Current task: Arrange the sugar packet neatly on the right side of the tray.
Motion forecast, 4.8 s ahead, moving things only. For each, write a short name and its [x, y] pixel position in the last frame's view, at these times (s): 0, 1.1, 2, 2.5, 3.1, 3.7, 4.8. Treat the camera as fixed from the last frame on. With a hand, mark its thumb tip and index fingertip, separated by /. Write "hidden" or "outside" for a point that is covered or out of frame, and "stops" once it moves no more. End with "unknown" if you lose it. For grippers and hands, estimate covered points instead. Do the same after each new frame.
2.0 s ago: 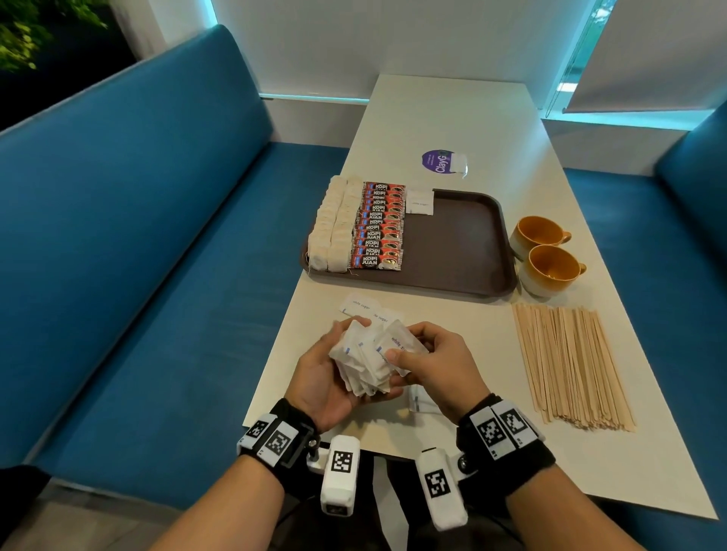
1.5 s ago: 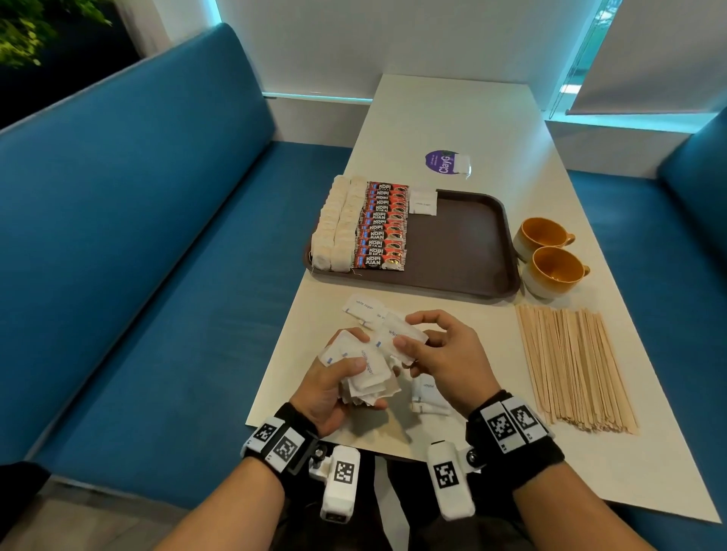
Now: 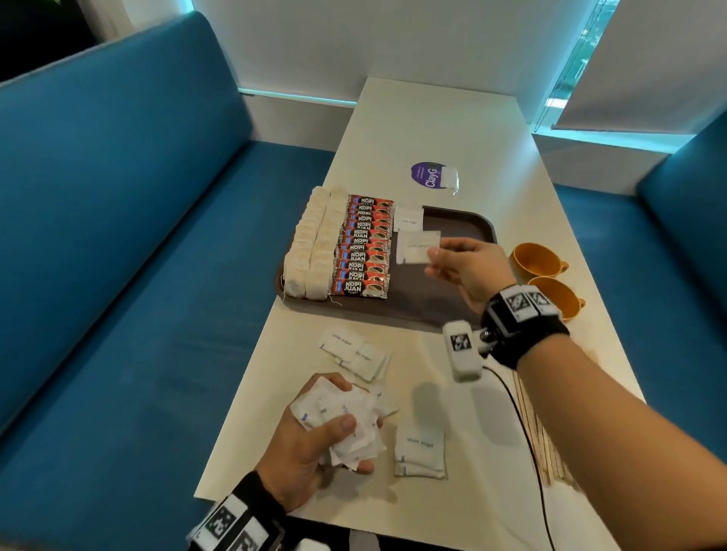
bunch of white sugar packets: [338, 420] [339, 412] [327, 421] [329, 424] [336, 428] [325, 421] [327, 404]
white sugar packet: [417, 247] [407, 225] [409, 247] [409, 247] [409, 247] [409, 247] hidden
white sugar packet: hidden hidden [364, 407] [396, 390] [371, 409] [362, 406] [406, 233]
left hand: [361, 426]/[351, 394] [361, 437]/[347, 401] [352, 425]/[344, 380] [354, 431]/[351, 385] [361, 436]/[354, 390] [347, 417]/[339, 377] [349, 413]/[340, 374]
right hand: [430, 255]/[433, 248] [423, 226]/[428, 230] [354, 436]/[370, 413] [397, 423]/[392, 408] [389, 410]/[386, 391] [374, 415]/[374, 394] [410, 240]/[410, 234]

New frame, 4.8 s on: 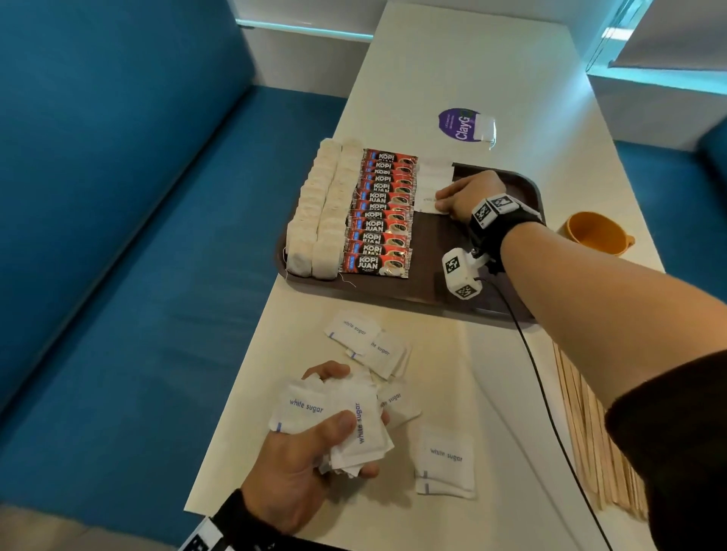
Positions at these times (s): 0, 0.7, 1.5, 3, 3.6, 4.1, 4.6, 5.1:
bunch of white sugar packets: [335, 420] [329, 425] [349, 438] [341, 424] [316, 411] stops
white sugar packet: hidden hidden [387, 400] [379, 410] [446, 263] [436, 201] [435, 204] [442, 217]
left hand: [363, 436]/[352, 379] [349, 436]/[349, 376] [389, 477]/[373, 390] [341, 399]/[362, 361] [327, 404]/[325, 370] [326, 408]/[326, 368] stops
right hand: [436, 206]/[436, 198] [418, 306]/[416, 303] [410, 411]/[415, 402] [394, 420]/[397, 404] [463, 279]/[467, 263] [450, 217]/[447, 200] [444, 212]/[440, 199] [385, 337]/[390, 327]

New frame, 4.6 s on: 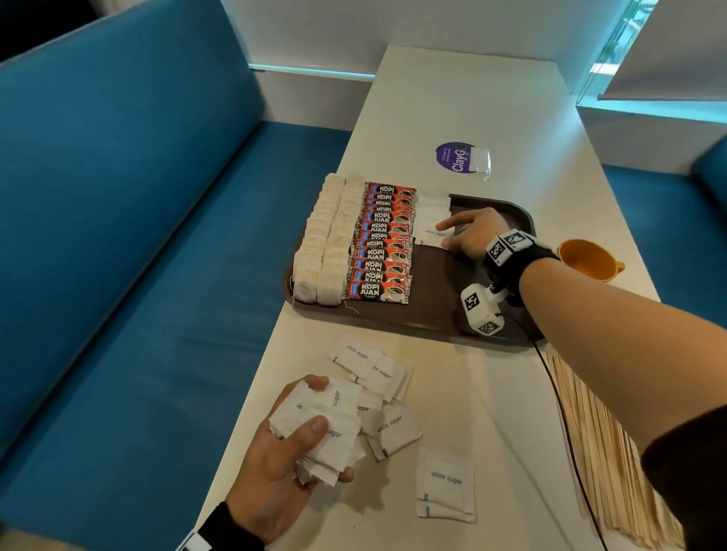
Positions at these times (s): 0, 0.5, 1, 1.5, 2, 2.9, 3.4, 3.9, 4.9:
bunch of white sugar packets: [320, 427] [320, 432] [323, 444] [328, 441] [324, 443] [328, 436] [328, 434] [328, 435] [327, 456]
white sugar packet: [433, 233] [437, 248] [437, 248] [437, 248] [437, 248] hidden hidden hidden hidden
white sugar packet: hidden hidden [359, 456] [361, 453] [367, 455] [439, 238] [429, 244] [429, 244] [435, 267]
left hand: [336, 434]/[332, 388] [333, 432]/[328, 391] [335, 433]/[334, 402] [358, 465]/[342, 403] [353, 461]/[340, 403] [350, 446]/[338, 401] [350, 451]/[339, 403] [349, 448]/[338, 402] [351, 474]/[344, 407]
right hand: [441, 241]/[438, 228] [384, 362]/[388, 352] [376, 447]/[376, 433] [382, 455]/[379, 436] [380, 466]/[379, 426] [454, 245]/[453, 235] [431, 250]/[445, 241] [445, 242]/[456, 227] [373, 439]/[375, 414]

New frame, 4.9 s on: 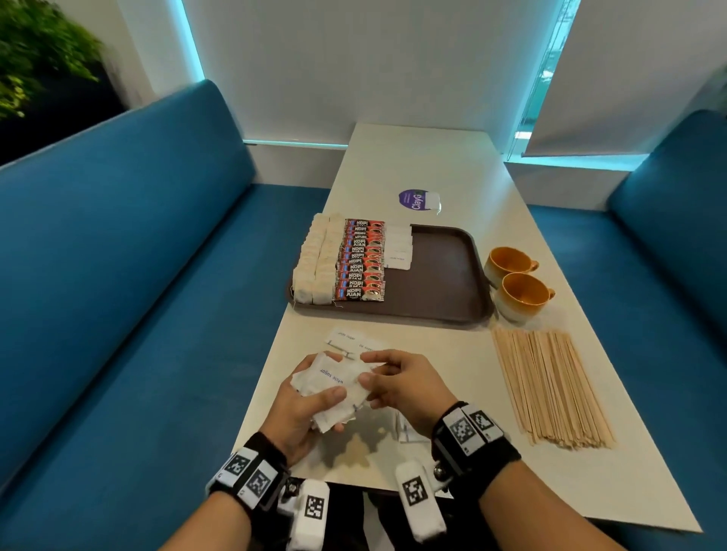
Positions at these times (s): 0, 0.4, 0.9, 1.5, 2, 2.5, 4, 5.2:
white sugar packet: [356, 377] [384, 367] [357, 375] [355, 369] [402, 256] [397, 260] stops
left hand: [348, 393]/[340, 360] [345, 395]/[342, 356] [344, 382]/[340, 351] [341, 380]/[336, 353] [339, 377]/[334, 353] [341, 380]/[336, 353] [319, 360]/[339, 354] [348, 394]/[341, 355]
right hand: [362, 379]/[363, 364] [394, 373]/[395, 364] [366, 385]/[375, 371] [364, 382]/[365, 359] [410, 265]/[412, 252] [400, 266]/[402, 260] [355, 371]/[357, 364] [365, 396]/[362, 376]

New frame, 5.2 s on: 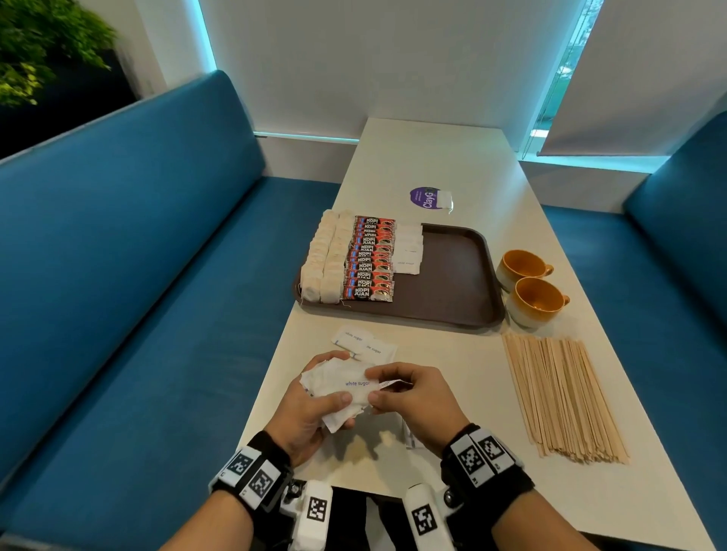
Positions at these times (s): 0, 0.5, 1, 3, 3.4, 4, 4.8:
white sugar packet: [362, 384] [417, 270] [408, 267] stops
right hand: [372, 400]/[369, 380] [426, 282]/[429, 265] [415, 276]/[415, 266] [422, 243]/[425, 242] [432, 242]/[425, 236] [357, 394]/[359, 378] [350, 385]/[344, 376]

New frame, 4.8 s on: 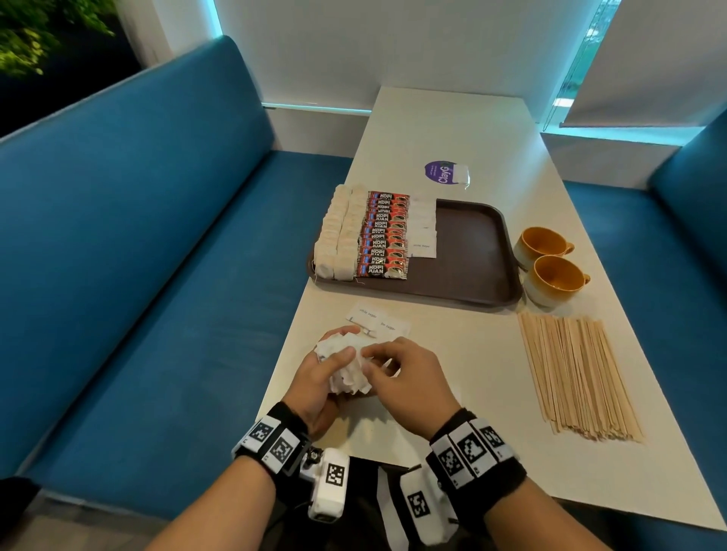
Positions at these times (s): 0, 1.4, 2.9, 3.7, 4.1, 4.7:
bunch of white sugar packets: [348, 361] [349, 359] [344, 365] [354, 385] stops
white sugar packet: [363, 353] [408, 297] [423, 253] stops
left hand: [357, 349]/[360, 331] [366, 361]/[362, 331] [367, 372]/[355, 335] [378, 390]/[364, 357] [375, 381]/[367, 357] [367, 366]/[368, 356]
right hand: [366, 361]/[360, 352] [418, 308]/[418, 293] [372, 371]/[383, 356] [404, 374]/[406, 361] [402, 395]/[397, 367] [395, 408]/[390, 383]

